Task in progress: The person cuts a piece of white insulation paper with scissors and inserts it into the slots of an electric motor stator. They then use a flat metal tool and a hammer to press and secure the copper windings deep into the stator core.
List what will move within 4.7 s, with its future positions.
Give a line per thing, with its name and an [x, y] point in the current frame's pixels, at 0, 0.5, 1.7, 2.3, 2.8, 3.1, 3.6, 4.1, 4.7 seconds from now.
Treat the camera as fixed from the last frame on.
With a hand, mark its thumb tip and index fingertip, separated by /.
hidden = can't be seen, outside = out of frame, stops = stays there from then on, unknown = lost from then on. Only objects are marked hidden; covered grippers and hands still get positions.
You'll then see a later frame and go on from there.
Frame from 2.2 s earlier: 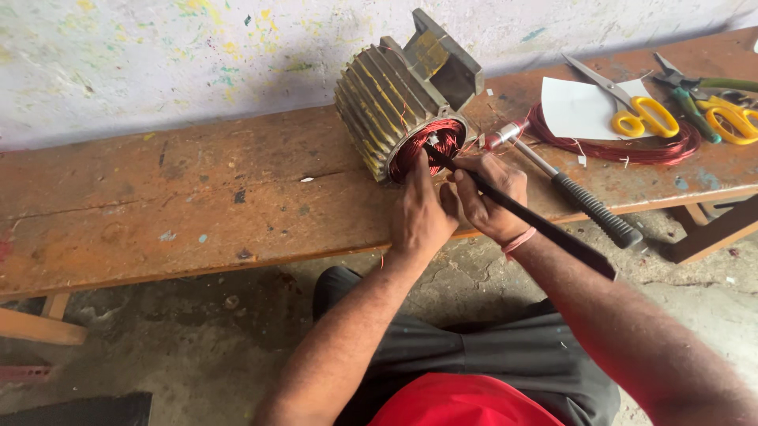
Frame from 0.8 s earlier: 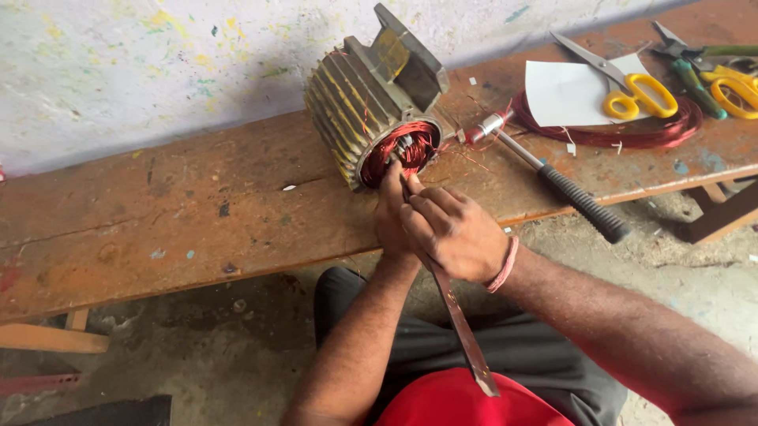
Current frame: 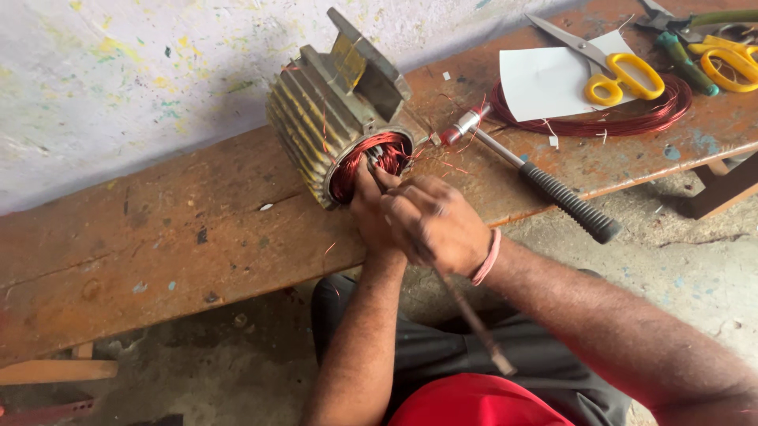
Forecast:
long flat dark metal tool: [441, 275] [435, 288] [433, 275] [363, 351] [450, 414] [442, 299] [430, 246] [414, 255] [640, 103]
left hand: [382, 167]/[365, 154] [389, 177]/[378, 164] [390, 176]/[378, 164] [409, 195]/[382, 171] [421, 199]/[378, 154] [424, 181]/[382, 151] [431, 199]/[380, 158] [415, 202]/[378, 160] [423, 201]/[383, 157]
right hand: [396, 233]/[385, 204] [404, 252]/[404, 227] [411, 243]/[407, 221] [417, 242]/[392, 214] [526, 221]/[526, 209] [487, 192]/[485, 178] [484, 189]/[484, 175] [485, 192]/[488, 179] [636, 83]/[657, 69]

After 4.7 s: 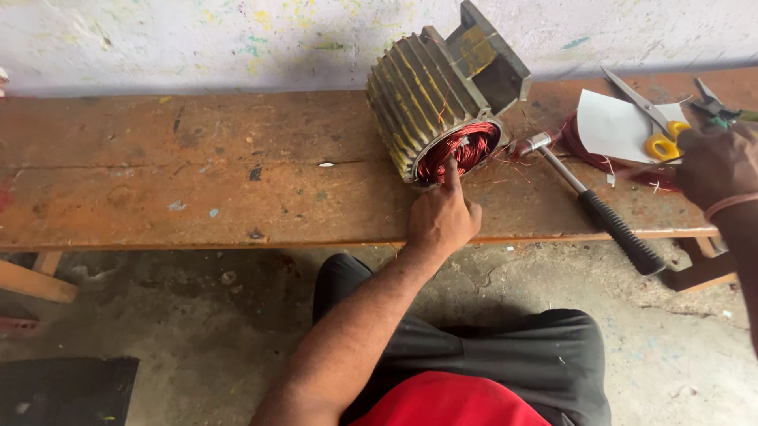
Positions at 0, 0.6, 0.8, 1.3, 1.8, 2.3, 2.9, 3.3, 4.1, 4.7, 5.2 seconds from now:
long flat dark metal tool: [705, 163] [640, 150] [648, 155] stops
red-tipped hammer with black grip: [587, 196] [587, 196] [590, 194] [572, 194] [558, 249] [524, 212] [523, 206] [525, 221] [479, 218] [509, 250] [530, 307]
left hand: [470, 205]/[444, 155] [471, 201]/[445, 153] [472, 198]/[446, 151] [475, 193]/[447, 144] [478, 193]/[450, 142] [465, 187]/[455, 150] [465, 189]/[463, 179] [463, 198]/[447, 152] [377, 93]/[366, 82] [401, 125]/[346, 87] [446, 147]/[385, 107]
right hand: [663, 159]/[682, 151] [666, 162]/[667, 156] [589, 213]/[610, 190] [583, 194]/[573, 185] [555, 268]/[567, 235] [540, 239]/[523, 198] [553, 228]/[512, 192] [534, 235]/[530, 187] [485, 238]/[489, 198] [508, 264]/[521, 225] [523, 312]/[539, 271]

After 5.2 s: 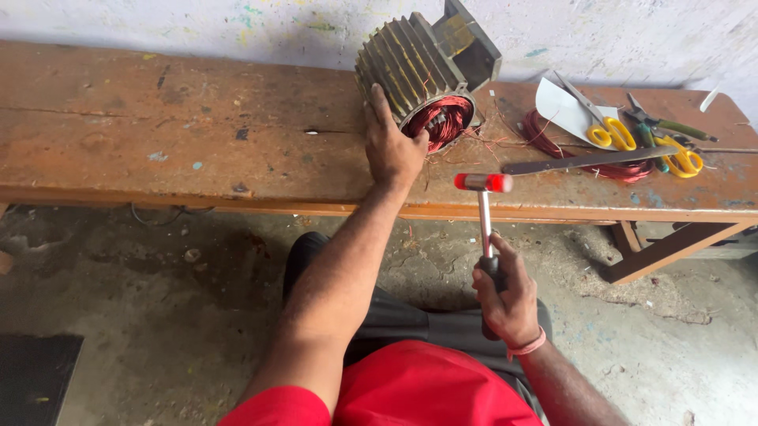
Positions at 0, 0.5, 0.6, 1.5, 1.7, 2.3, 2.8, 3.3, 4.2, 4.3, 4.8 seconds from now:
red-tipped hammer with black grip: [488, 253] [475, 255] [467, 253] [445, 208] [466, 215] [456, 203] [470, 217] [648, 136] [627, 140] stops
finned motor stator with copper windings: [420, 80] [408, 103] [408, 110] [416, 103] stops
left hand: [421, 129]/[371, 84] [402, 158]/[351, 112] [399, 161]/[348, 115] [445, 80]/[426, 44] [446, 79]/[426, 42] [445, 81]/[426, 42] [443, 79]/[423, 41] [419, 243]/[416, 236] [444, 267]/[443, 241] [460, 296]/[459, 259] [431, 225]/[410, 161]
right hand: [479, 273]/[494, 238] [469, 271]/[481, 239] [462, 266]/[473, 235] [440, 223]/[445, 192] [453, 232]/[463, 206] [450, 227]/[448, 197] [467, 234]/[468, 206] [652, 155]/[647, 141] [439, 212]/[435, 180] [437, 196]/[429, 160] [441, 188]/[428, 158]

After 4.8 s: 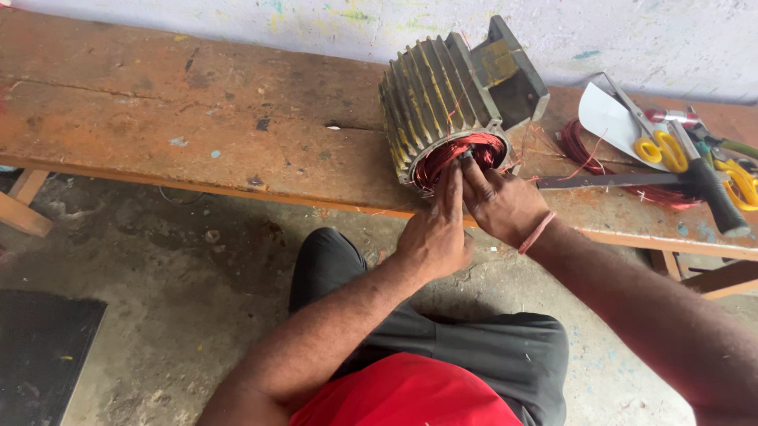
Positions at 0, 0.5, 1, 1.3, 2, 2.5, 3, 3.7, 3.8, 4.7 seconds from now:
long flat dark metal tool: [625, 180] [625, 180] [625, 180] [625, 180] [625, 180] [631, 185] [696, 246] [595, 264] [585, 268] [519, 263]
left hand: [462, 238]/[447, 169] [454, 219]/[454, 167] [461, 229]/[464, 193] [452, 236]/[453, 223] [445, 241]/[445, 231] [436, 287]/[436, 284] [440, 294]/[439, 290] [492, 263]/[495, 210] [487, 252]/[482, 199] [482, 180]/[473, 158]
right hand: [476, 199]/[466, 167] [480, 198]/[466, 176] [472, 203]/[465, 168] [465, 212]/[460, 177] [456, 230]/[451, 183] [592, 199]/[581, 176] [682, 226]/[686, 226] [680, 328]/[679, 303] [652, 323]/[661, 297] [495, 236]/[485, 241]

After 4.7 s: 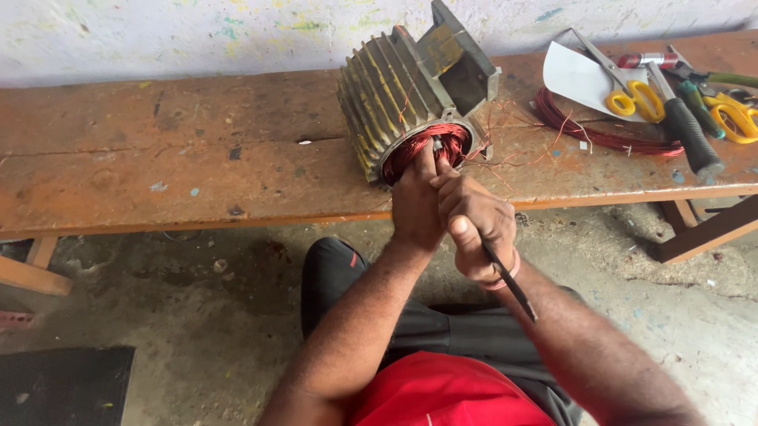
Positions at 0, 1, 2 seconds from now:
long flat dark metal tool: [483, 243] [477, 295] [462, 246]
left hand: [447, 162]/[435, 142] [460, 214]/[450, 198] [433, 177]/[435, 159]
right hand: [446, 222]/[446, 227] [460, 303]/[461, 298] [431, 250]/[441, 243]

